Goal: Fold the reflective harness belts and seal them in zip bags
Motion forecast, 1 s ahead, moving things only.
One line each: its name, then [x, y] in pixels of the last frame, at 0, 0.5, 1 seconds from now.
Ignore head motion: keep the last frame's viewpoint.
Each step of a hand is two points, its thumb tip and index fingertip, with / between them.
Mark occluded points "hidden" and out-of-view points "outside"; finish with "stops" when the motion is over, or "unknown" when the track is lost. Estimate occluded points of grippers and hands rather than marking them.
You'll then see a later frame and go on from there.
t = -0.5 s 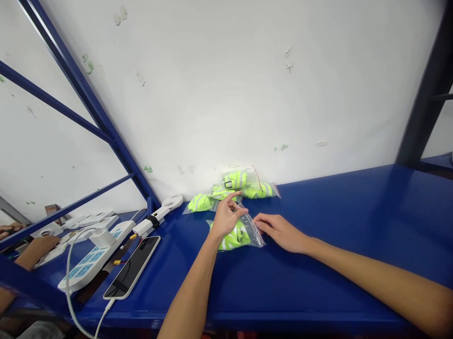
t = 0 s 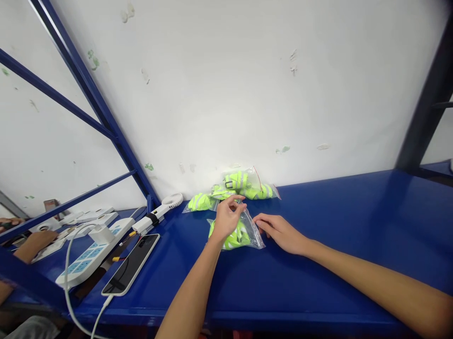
left hand: [246, 204]/[246, 199] [250, 215]/[255, 215] [255, 221]/[247, 226]

